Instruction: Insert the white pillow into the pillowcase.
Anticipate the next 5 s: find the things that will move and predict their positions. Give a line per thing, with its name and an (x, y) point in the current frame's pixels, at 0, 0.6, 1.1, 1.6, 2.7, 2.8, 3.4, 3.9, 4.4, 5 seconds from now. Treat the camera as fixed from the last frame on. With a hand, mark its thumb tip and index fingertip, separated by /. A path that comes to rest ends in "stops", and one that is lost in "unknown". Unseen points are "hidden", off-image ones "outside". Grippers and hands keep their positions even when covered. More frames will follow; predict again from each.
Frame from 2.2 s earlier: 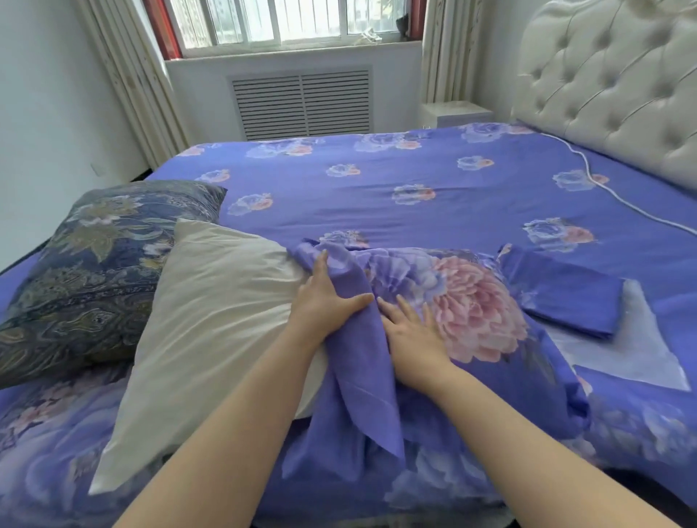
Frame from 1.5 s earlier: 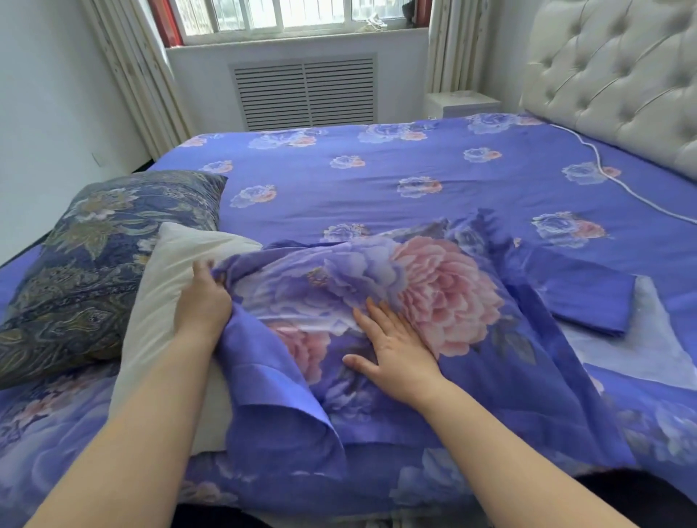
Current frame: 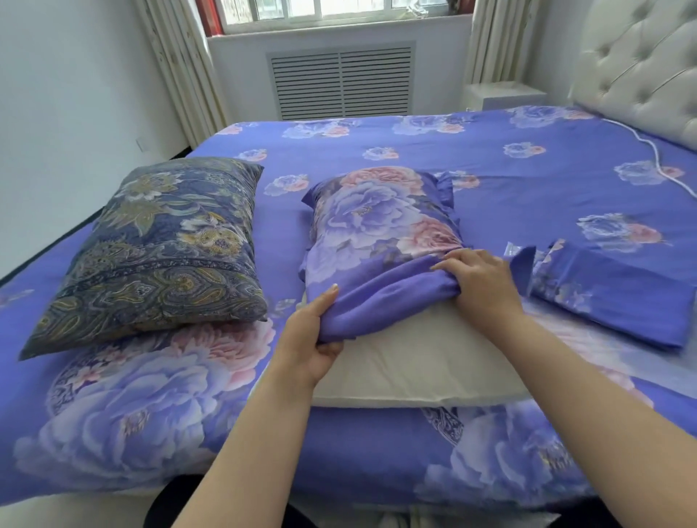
white pillow: (408, 359) (405, 383) (452, 400) (557, 414) hidden hidden hidden (382, 447) hidden hidden
purple floral pillowcase: (381, 245) (383, 275) (391, 288) (401, 296) (411, 309) (413, 307) (416, 304) (396, 299) (384, 308) (386, 308)
left hand: (340, 291)/(340, 300) (247, 336)/(247, 339) (352, 375)/(325, 338) (453, 411)/(428, 366) (426, 490)/(448, 480) (436, 482)/(453, 473) (307, 392)/(320, 366) (341, 438)/(319, 437) (261, 463)/(277, 452) (391, 353)/(380, 321)
right hand: (449, 278)/(433, 262) (497, 332)/(474, 292) (519, 361)/(489, 349) (513, 311)/(509, 327) (539, 408)/(561, 399) (553, 401)/(557, 377) (421, 402)/(451, 343) (380, 394)/(387, 403) (396, 445)/(369, 452) (395, 319)/(395, 290)

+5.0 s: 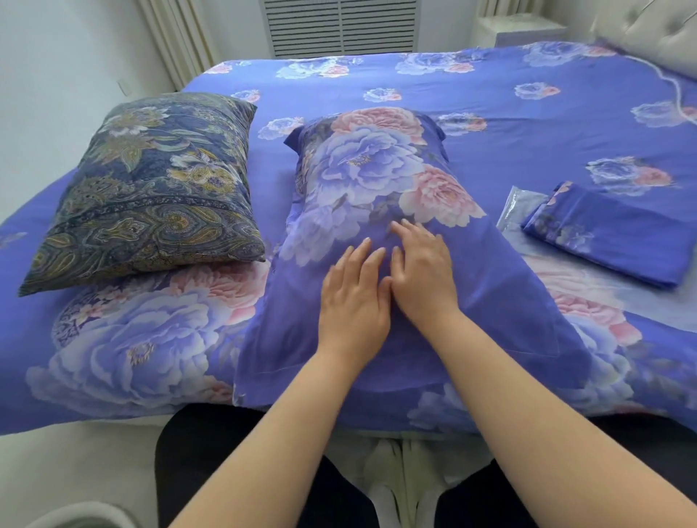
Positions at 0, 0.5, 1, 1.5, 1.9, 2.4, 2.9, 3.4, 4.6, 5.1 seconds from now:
white pillow: hidden hidden (478, 133) (376, 273) (399, 275) (433, 275) (474, 312) (405, 321) (412, 346) (403, 311)
purple floral pillowcase: (387, 240) (386, 242) (435, 170) (388, 164) (389, 168) (388, 180) (382, 187) (373, 186) (414, 179) (400, 194)
left hand: (391, 282)/(381, 252) (358, 342)/(309, 293) (457, 330)/(456, 318) (241, 277)/(253, 273) (308, 305)/(297, 280) (329, 249)/(326, 210) (359, 275)/(354, 284) (359, 281)/(349, 288) (335, 301)/(331, 298) (316, 285)/(282, 278)
right hand: (395, 251)/(396, 223) (457, 274)/(481, 289) (384, 197)/(409, 182) (404, 253)/(409, 239) (475, 264)/(475, 276) (345, 335)/(346, 279) (365, 315)/(366, 280) (461, 240)/(454, 223) (499, 270)/(489, 299) (485, 272)/(518, 293)

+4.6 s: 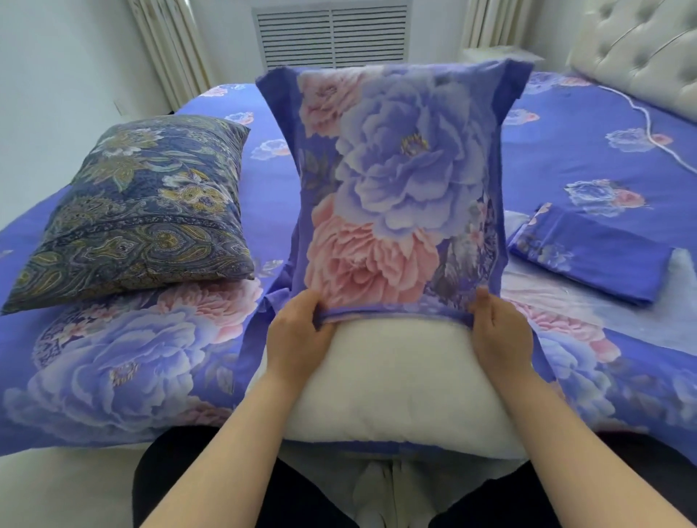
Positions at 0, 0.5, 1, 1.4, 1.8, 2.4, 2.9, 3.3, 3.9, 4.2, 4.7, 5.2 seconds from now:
white pillow: (397, 365) (389, 329) (397, 303) (397, 285) (397, 287) (380, 278) (385, 241) (417, 263) (445, 262) (438, 271) (425, 276) (422, 223)
purple floral pillowcase: (397, 201) (385, 215) (377, 197) (369, 198) (364, 201) (369, 196) (335, 175) (370, 187) (362, 221) (356, 219) (360, 216) (355, 185)
left hand: (321, 320)/(318, 317) (303, 304)/(270, 297) (311, 282)/(304, 275) (291, 314)/(296, 328) (275, 332)/(280, 331) (330, 319)/(334, 305) (344, 299)/(326, 276) (390, 321)/(384, 311) (350, 282)/(342, 274) (356, 279)/(364, 259) (449, 379)/(477, 315) (409, 236)/(418, 183)
right hand: (479, 289)/(472, 317) (468, 290)/(501, 311) (475, 256)/(506, 236) (341, 366)/(331, 317) (357, 363)/(327, 330) (361, 240)/(357, 236) (388, 194)/(385, 198) (360, 252)/(334, 221) (357, 296)/(328, 287) (368, 270)/(363, 251) (478, 272)/(490, 301) (468, 250)/(449, 250)

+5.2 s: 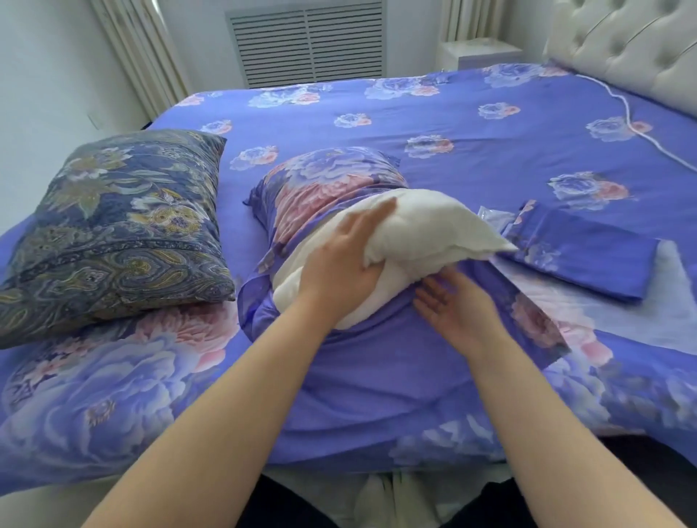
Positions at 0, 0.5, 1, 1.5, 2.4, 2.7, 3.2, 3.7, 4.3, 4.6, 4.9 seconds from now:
white pillow: (397, 240) (396, 252) (379, 246) (377, 249) (376, 241) (372, 249) (366, 262) (359, 276) stops
purple floral pillowcase: (327, 201) (324, 208) (316, 200) (354, 276) (349, 261) (347, 255) (347, 267) (346, 305) (347, 311) stops
left hand: (385, 253)/(390, 198) (394, 275)/(401, 249) (353, 261)/(361, 259) (413, 303)/(381, 306) (309, 251)/(304, 253) (293, 250)/(293, 251) (307, 261)/(295, 259) (434, 356)/(430, 336) (439, 380)/(434, 361) (436, 388)/(422, 387) (437, 379)/(427, 384)
right hand: (449, 260)/(430, 261) (401, 289)/(394, 294) (431, 261)/(415, 260) (461, 273)/(449, 251) (377, 271)/(394, 273) (376, 255)/(397, 261) (433, 280)/(453, 313) (469, 338)/(487, 369) (475, 368)/(472, 377) (455, 378)/(459, 381) (452, 391)/(474, 414)

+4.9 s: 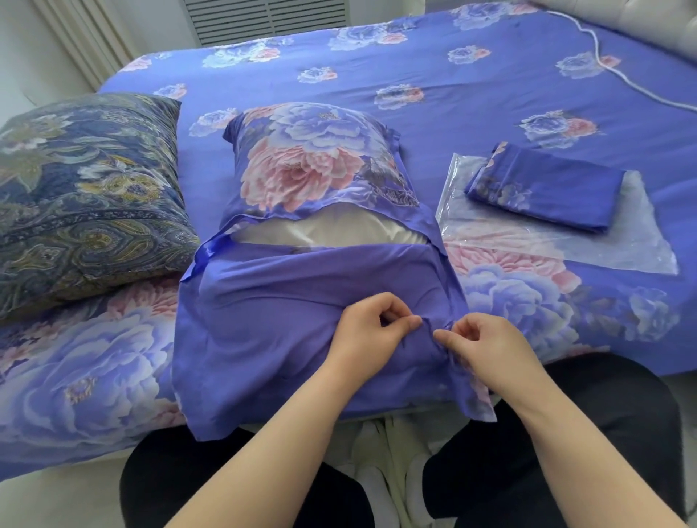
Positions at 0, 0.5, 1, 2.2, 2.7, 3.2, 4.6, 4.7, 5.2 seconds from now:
white pillow: (332, 229) (326, 231) (329, 219) (307, 216) (315, 229) (315, 234) (308, 240) (311, 248) (337, 236)
purple floral pillowcase: (321, 261) (316, 264) (313, 256) (324, 251) (326, 264) (331, 265) (321, 267) (327, 271) (297, 272)
left hand: (416, 318)/(407, 322) (397, 315)/(400, 323) (374, 271)/(377, 283) (197, 300)/(201, 300) (256, 269)/(245, 284) (271, 271)/(260, 279) (238, 388)/(245, 341) (242, 385)/(248, 344) (248, 405)/(241, 342)
right hand: (432, 328)/(453, 346) (423, 318)/(416, 301) (393, 342)/(389, 307) (240, 348)/(259, 315) (270, 294)/(286, 300) (272, 296)/(281, 303) (259, 288)/(262, 275) (253, 300)/(273, 292) (245, 245)/(271, 242)

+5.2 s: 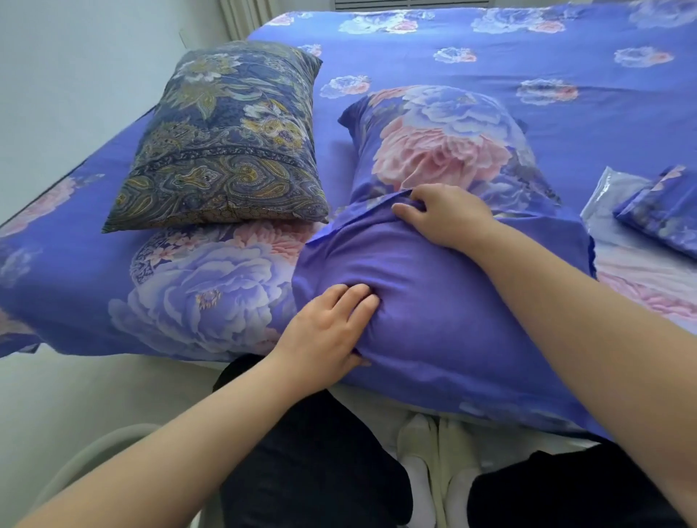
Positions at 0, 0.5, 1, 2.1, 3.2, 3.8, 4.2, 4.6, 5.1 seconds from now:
white pillow: (492, 225) (526, 220) (500, 209) hidden hidden (492, 187) (452, 174) (426, 176) hidden
purple floral pillowcase: (436, 250) (444, 249) (439, 246) (458, 223) (472, 233) (461, 239) (453, 238) (452, 237) (457, 233)
left hand: (356, 361)/(362, 301) (352, 377)/(333, 345) (376, 299)/(367, 252) (411, 198)/(405, 193) (507, 237)/(459, 201) (377, 164)/(379, 164) (363, 191)/(373, 191) (351, 184)/(351, 186) (433, 187)/(429, 182)
right hand: (391, 210)/(413, 214) (411, 207)/(411, 201) (384, 186)/(389, 185) (565, 236)/(583, 260) (577, 202)/(576, 206) (548, 211)/(540, 220) (539, 162)/(537, 161) (554, 193)/(548, 193) (488, 197)/(507, 157)

